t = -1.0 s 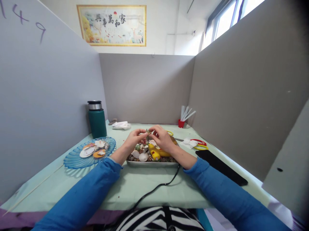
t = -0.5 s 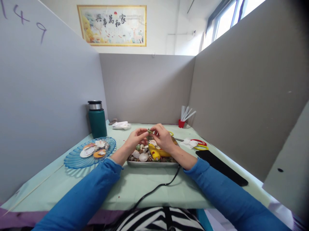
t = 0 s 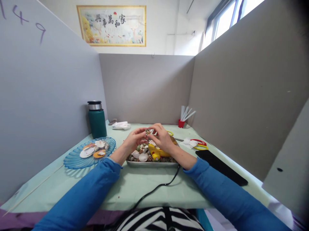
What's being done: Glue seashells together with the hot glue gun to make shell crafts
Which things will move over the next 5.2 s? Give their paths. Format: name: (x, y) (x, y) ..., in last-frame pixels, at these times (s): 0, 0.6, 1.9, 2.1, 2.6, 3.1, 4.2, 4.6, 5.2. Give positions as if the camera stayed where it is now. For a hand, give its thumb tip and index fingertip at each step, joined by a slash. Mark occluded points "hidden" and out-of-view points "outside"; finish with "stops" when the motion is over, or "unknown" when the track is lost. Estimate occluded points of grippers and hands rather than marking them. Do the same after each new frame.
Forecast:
right hand: (149, 135)/(149, 129) (149, 136)/(149, 131) (152, 134)/(151, 134) (152, 134)/(151, 134) (152, 135)/(151, 136) (152, 134)/(150, 133) stops

